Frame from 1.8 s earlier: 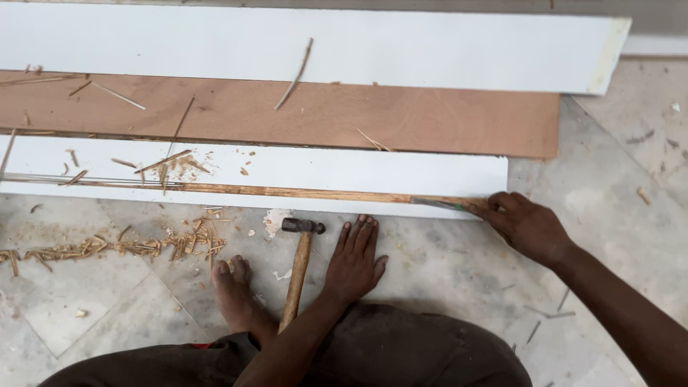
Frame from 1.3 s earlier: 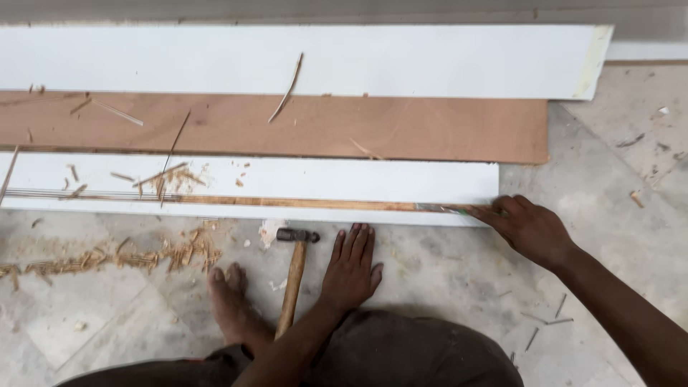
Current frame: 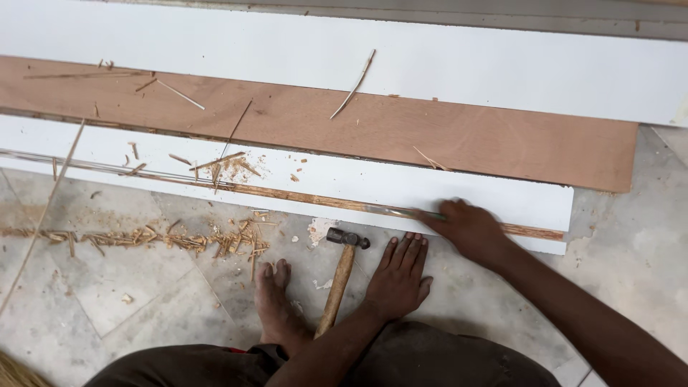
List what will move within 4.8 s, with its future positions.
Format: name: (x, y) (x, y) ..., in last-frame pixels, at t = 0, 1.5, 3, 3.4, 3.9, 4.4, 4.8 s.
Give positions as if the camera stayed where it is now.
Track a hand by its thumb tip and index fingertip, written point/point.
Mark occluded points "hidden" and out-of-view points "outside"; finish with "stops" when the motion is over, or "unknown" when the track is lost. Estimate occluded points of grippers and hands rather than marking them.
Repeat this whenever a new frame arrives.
green chisel with wooden handle: (428, 216) (518, 231) (466, 219) (429, 213) (448, 212) (619, 266) (437, 228)
left hand: (429, 279)/(422, 242) (437, 281)/(427, 242) (445, 280)/(433, 240) (448, 281)/(435, 242) (457, 278)/(446, 239) (471, 271)/(466, 237) (389, 282)/(415, 243)
right hand: (450, 229)/(417, 210) (563, 247)/(527, 220) (504, 227)/(474, 209) (451, 227)/(420, 208) (476, 230)/(449, 208) (617, 284)/(624, 273) (428, 235)/(428, 234)

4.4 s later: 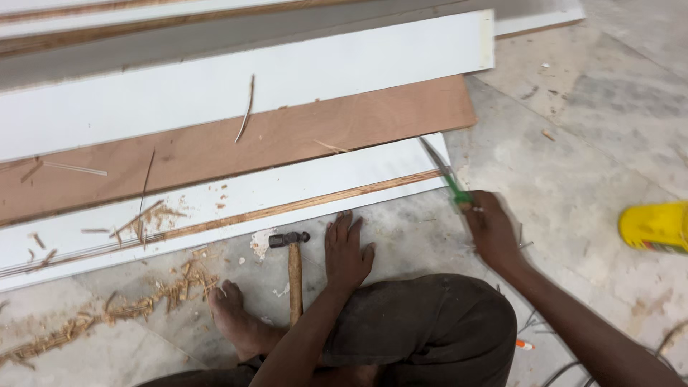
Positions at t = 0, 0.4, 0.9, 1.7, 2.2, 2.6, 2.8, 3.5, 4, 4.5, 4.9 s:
green chisel with wooden handle: (459, 193) (333, 216) (329, 214) (337, 199) (338, 197) (341, 201) (340, 201) (329, 203) (361, 195) (343, 196) (341, 200)
left hand: (373, 242)/(358, 215) (307, 277)/(318, 233) (304, 243)/(317, 213) (315, 214)/(333, 193) (319, 208)/(331, 192) (324, 211)/(335, 197) (325, 211)/(335, 197) (315, 214)/(323, 199) (345, 205)/(353, 194) (333, 208)/(340, 196) (324, 211)/(330, 200)
right hand: (462, 205)/(464, 197) (330, 227)/(331, 229) (319, 220)/(320, 229) (311, 217)/(319, 213) (348, 219)/(365, 203) (459, 203)/(465, 199) (461, 200)/(461, 191) (455, 194)/(457, 188) (449, 198)/(453, 194) (460, 196)/(463, 193) (456, 196)/(460, 193)

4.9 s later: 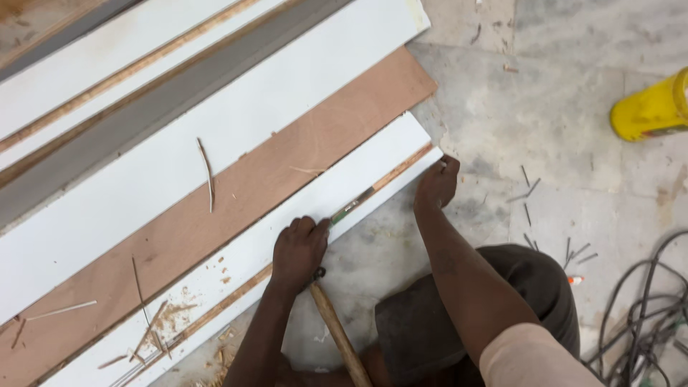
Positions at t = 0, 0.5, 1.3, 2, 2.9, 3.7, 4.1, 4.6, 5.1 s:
green chisel with wooden handle: (338, 217) (348, 207) (361, 207) (374, 190) (357, 204) (344, 211) (348, 206) (346, 216) (374, 196)
left hand: (326, 235)/(327, 222) (340, 224)/(341, 211) (344, 223)/(346, 212) (365, 203)/(364, 191) (345, 218)/(349, 205) (331, 228)/(333, 211) (331, 226)/(337, 205) (331, 233)/(335, 216) (376, 219)/(370, 201)
right hand: (441, 165)/(442, 161) (439, 166)/(439, 163) (436, 167)/(438, 165) (434, 164)/(435, 163) (434, 166)/(434, 165) (432, 165)/(434, 164) (430, 166)/(432, 166) (432, 167)/(434, 166) (383, 233)/(379, 209)

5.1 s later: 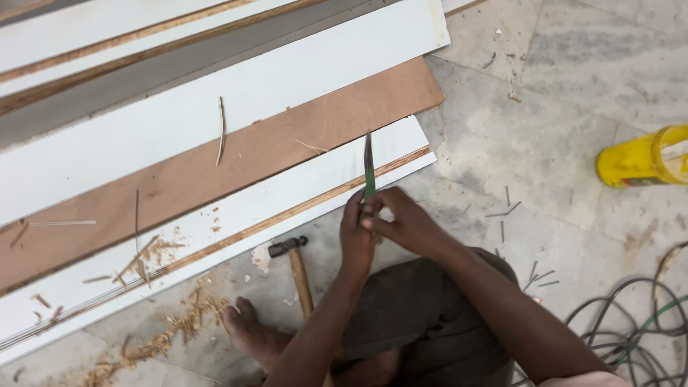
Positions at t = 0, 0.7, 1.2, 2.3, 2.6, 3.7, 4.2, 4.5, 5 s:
green chisel with wooden handle: (370, 185) (448, 163) (421, 164) (407, 166) (423, 157) (389, 171) (361, 181) (360, 183) (327, 195)
left hand: (367, 207)/(367, 190) (406, 220)/(397, 191) (405, 224)/(395, 195) (404, 222)/(394, 193) (400, 224)/(391, 196) (399, 224)/(390, 197) (399, 224)/(388, 199) (398, 223)/(386, 203) (398, 225)/(386, 213)
right hand: (370, 220)/(372, 198) (460, 166)/(454, 156) (438, 167)/(432, 159) (429, 159)/(419, 154) (441, 156)/(435, 150) (410, 173)/(400, 171) (383, 178)/(372, 173) (388, 181)/(379, 178) (350, 195)/(341, 192)

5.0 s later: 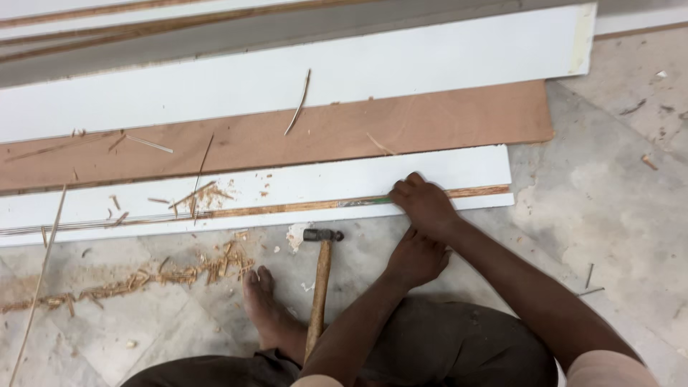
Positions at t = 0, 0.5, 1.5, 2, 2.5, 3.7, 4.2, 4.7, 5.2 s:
green chisel with wooden handle: (383, 200) (420, 199) (390, 184) (401, 175) (414, 166) (421, 185) (425, 188) (396, 185) (363, 182)
left hand: (447, 256)/(441, 238) (445, 257)/(444, 226) (360, 209)/(360, 203) (304, 210)/(302, 207) (314, 206)/(315, 200) (277, 233)/(267, 210) (289, 232)/(273, 210) stops
right hand: (407, 208)/(398, 202) (446, 208)/(435, 193) (398, 201)/(402, 183) unknown

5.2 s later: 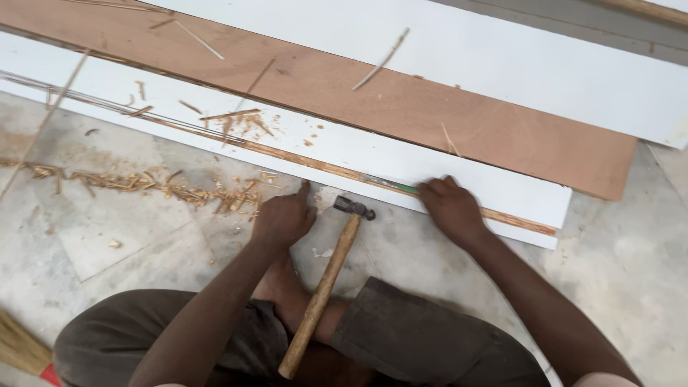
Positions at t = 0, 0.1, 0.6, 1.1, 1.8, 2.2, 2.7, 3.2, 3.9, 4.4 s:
green chisel with wooden handle: (409, 189) (367, 176) (410, 195) (356, 181) (336, 168) (335, 170) (311, 165) (304, 157) (288, 142) (275, 137)
ball-peen hammer with wooden handle: (326, 284) (326, 284) (326, 284) (326, 284) (326, 284) (326, 284) (326, 284) (326, 284) (332, 271) (334, 281)
left hand: (314, 211)/(303, 181) (312, 208)/(304, 181) (311, 212)/(300, 182) (310, 212)/(302, 183) (317, 209)/(302, 175) (317, 213)/(303, 178) (315, 217)/(303, 183) (313, 200)/(305, 176) (332, 159)/(342, 140) (328, 151)/(328, 143)
right hand: (430, 202)/(422, 189) (394, 191)/(384, 173) (429, 205)/(422, 195) (376, 193)/(368, 181) (350, 181)/(349, 171) (348, 182)/(348, 170) (322, 175)/(323, 166) (315, 171)/(312, 148) (356, 211)/(378, 216) (349, 243)/(342, 246)

